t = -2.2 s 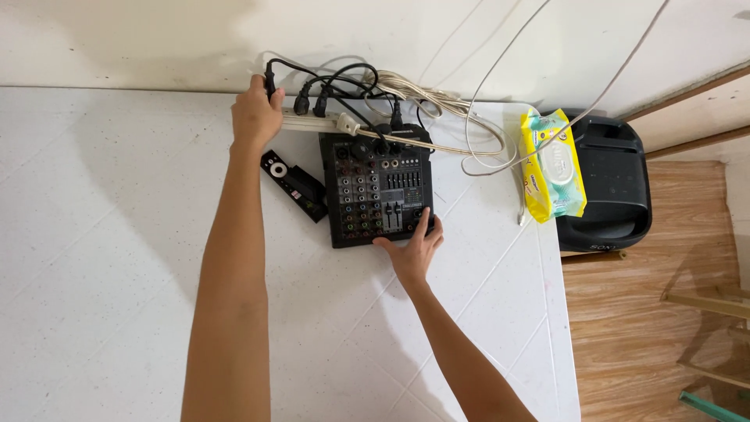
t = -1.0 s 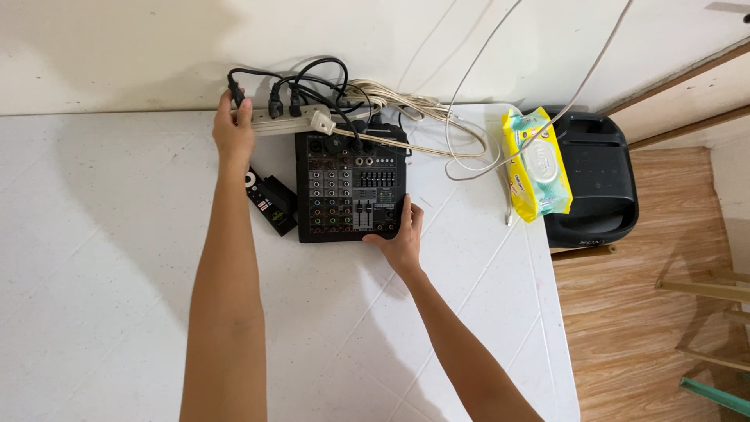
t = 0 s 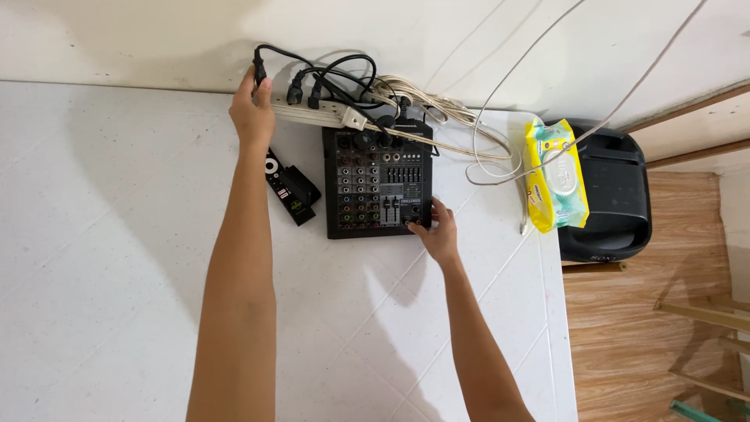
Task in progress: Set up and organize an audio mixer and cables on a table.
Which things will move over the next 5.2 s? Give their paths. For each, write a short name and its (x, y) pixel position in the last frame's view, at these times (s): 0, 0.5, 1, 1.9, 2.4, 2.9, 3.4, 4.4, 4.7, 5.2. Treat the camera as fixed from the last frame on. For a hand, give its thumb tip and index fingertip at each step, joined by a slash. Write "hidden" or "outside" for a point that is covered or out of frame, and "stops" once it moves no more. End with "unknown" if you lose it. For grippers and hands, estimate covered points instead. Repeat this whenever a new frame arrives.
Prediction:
black audio mixer: (377, 182) (369, 167) (369, 167) (369, 167) (369, 167) (369, 167) (369, 167) (384, 184) (382, 176) (387, 182)
white power strip with black plugs: (305, 110) (299, 93) (299, 93) (299, 93) (299, 93) (299, 93) (299, 93) (284, 114) (285, 114) (295, 112)
coiled beige extension cord: (434, 105) (402, 86) (416, 75) (404, 82) (415, 79) (408, 92) (437, 111) stops
left hand: (267, 78)/(255, 65) (282, 114)/(255, 105) (364, 185)/(331, 134) (359, 225)/(363, 163) (357, 224)/(363, 162) (360, 220)/(366, 158) (343, 194)/(331, 164) (259, 122)/(254, 124) (259, 124)/(242, 129) (286, 163)/(281, 155)
right hand: (410, 226)/(431, 196) (413, 97)/(403, 68) (429, 71)/(431, 73) (402, 94)/(402, 69) (413, 90)/(412, 64) (417, 102)/(405, 74) (356, 230)/(358, 202) (330, 210)/(326, 178) (330, 196)/(325, 165) (397, 245)/(439, 215)

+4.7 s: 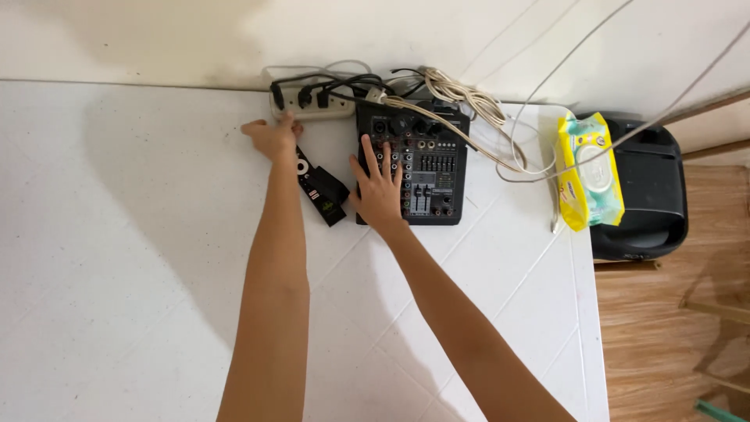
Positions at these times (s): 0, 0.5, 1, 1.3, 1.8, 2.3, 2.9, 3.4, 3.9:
black remote control: (320, 189) (320, 189) (307, 174) (318, 170) (338, 159) stops
left hand: (287, 113)/(270, 119) (315, 152)/(309, 145) (355, 197)/(348, 181) (349, 188)/(307, 175) (354, 170)/(320, 153) (407, 229)/(388, 210) (518, 293)/(497, 267) (561, 322)/(530, 290) (534, 276)/(520, 256)
right hand: (359, 185)/(355, 154) (428, 235)/(472, 203) (439, 213)/(460, 183) (441, 222)/(461, 191) (447, 223)/(460, 198) (488, 257)/(498, 235) (574, 310)/(575, 291) (577, 326)/(574, 309) (563, 275)/(555, 262)

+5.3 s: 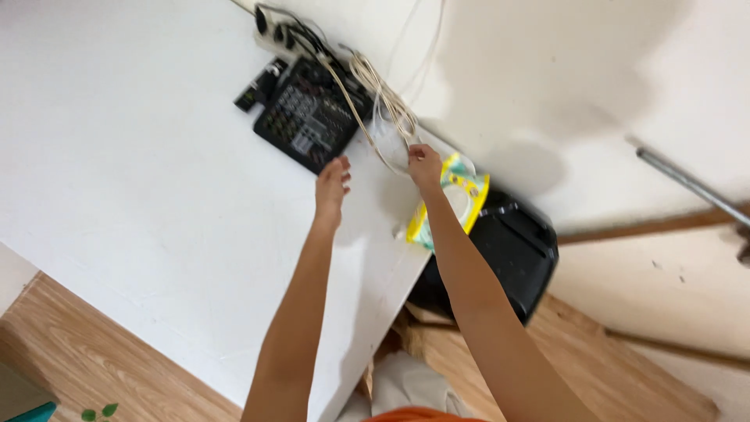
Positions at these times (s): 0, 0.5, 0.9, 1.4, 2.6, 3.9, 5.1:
coiled beige extension cord: (384, 100) (369, 114) (373, 114) (369, 117) (368, 104) (329, 54) (319, 91)
left hand: (339, 162)/(348, 159) (343, 157)/(347, 146) (363, 141)/(366, 134) (387, 149)/(389, 139) (385, 123)/(389, 121) (327, 58)/(324, 48) (320, 104)/(315, 98)
right hand: (415, 154)/(410, 147) (389, 189)/(394, 192) (410, 159)/(406, 161) (409, 180)/(406, 181) (422, 151)/(416, 155) (404, 126)/(406, 127) (386, 124)/(388, 121)

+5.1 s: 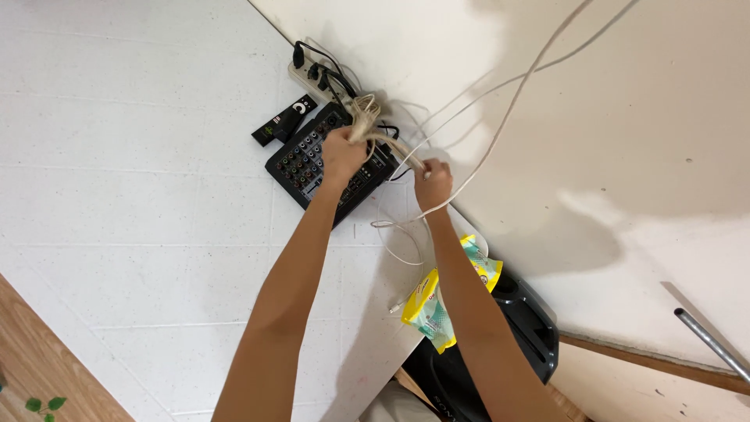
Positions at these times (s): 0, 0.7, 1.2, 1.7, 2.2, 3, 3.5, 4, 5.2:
coiled beige extension cord: (366, 123) (355, 110) (384, 123) (393, 132) (397, 134) (397, 133) (383, 107) (365, 106) (373, 117)
left hand: (364, 136)/(360, 129) (349, 124)/(355, 122) (394, 165)/(388, 137) (411, 180)/(397, 161) (404, 183)/(402, 167) (416, 157)/(400, 160) (403, 136)/(388, 138) (381, 129)/(361, 112) (337, 157)/(336, 133)
right hand: (422, 165)/(425, 163) (425, 104)/(417, 110) (410, 111)/(408, 104) (408, 119)/(398, 123) (397, 130)/(403, 130) (439, 130)/(403, 138) (401, 123)/(394, 113) (387, 114)/(384, 103) (409, 133)/(406, 121)

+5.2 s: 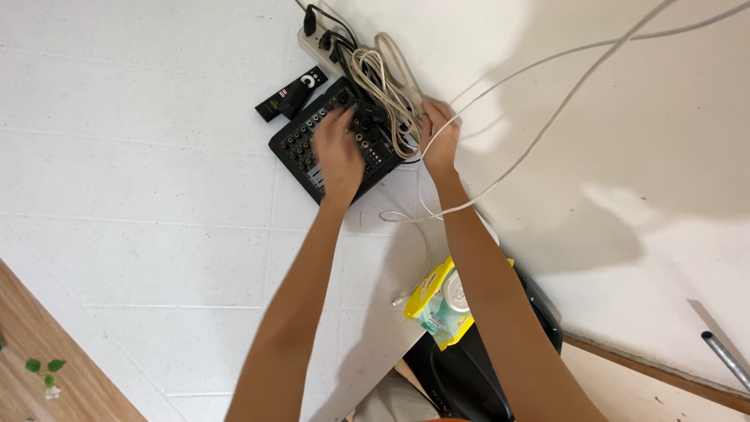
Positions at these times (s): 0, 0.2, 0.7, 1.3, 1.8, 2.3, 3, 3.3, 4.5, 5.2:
coiled beige extension cord: (389, 96) (396, 100) (395, 112) (398, 104) (405, 108) (403, 108) (420, 100) (409, 113) (415, 113) (401, 94)
left hand: (349, 138)/(349, 111) (377, 104)/(407, 72) (382, 108)/(391, 102) (396, 109)/(393, 106) (405, 124)/(409, 111) (399, 134)/(419, 111) (412, 115)/(424, 98) (398, 125)/(409, 115) (399, 117)/(418, 97) (399, 111)/(402, 106)
right hand: (427, 115)/(424, 102) (428, 117)/(427, 100) (424, 114)/(422, 109) (397, 123)/(397, 119) (406, 139)/(405, 139) (408, 165)/(413, 163) (445, 139)/(447, 137) (440, 123)/(442, 124) (433, 116)/(429, 111) (421, 120)/(421, 109)

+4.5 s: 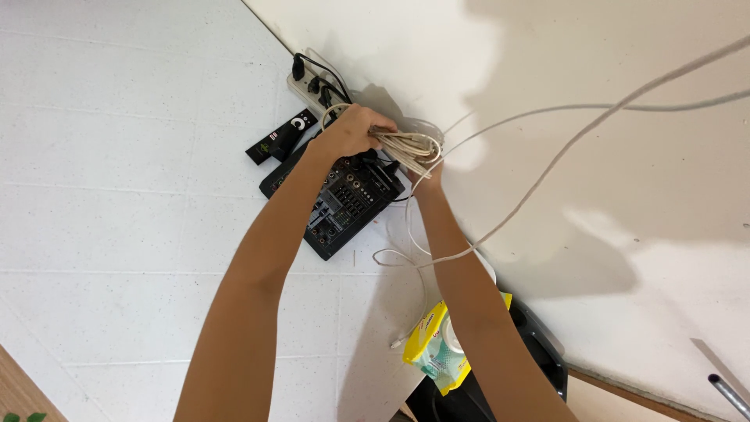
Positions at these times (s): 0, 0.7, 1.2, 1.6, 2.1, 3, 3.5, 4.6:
black audio mixer: (334, 193) (334, 193) (334, 193) (336, 171) (333, 157) stops
coiled beige extension cord: (396, 142) (382, 124) (376, 127) (385, 123) (401, 114) stops
black remote control: (281, 137) (281, 137) (281, 137) (281, 137) (300, 109) (306, 100) (289, 134) (289, 134)
thin white charging cable: (412, 243) (412, 243) (412, 243) (412, 243) (420, 205) (424, 205) (427, 230) (437, 187)
left hand: (377, 147)/(395, 128) (380, 141)/(382, 136) (313, 131)/(311, 115) (283, 177)/(284, 178) (295, 134)/(279, 119) (300, 124)/(297, 105) (355, 239)/(353, 224) outside
right hand: (413, 145)/(409, 140) (399, 149)/(399, 139) (403, 154)/(398, 137) (421, 165)/(413, 142) (425, 207)/(430, 200) (425, 215)/(428, 204) (437, 247)/(432, 232) outside

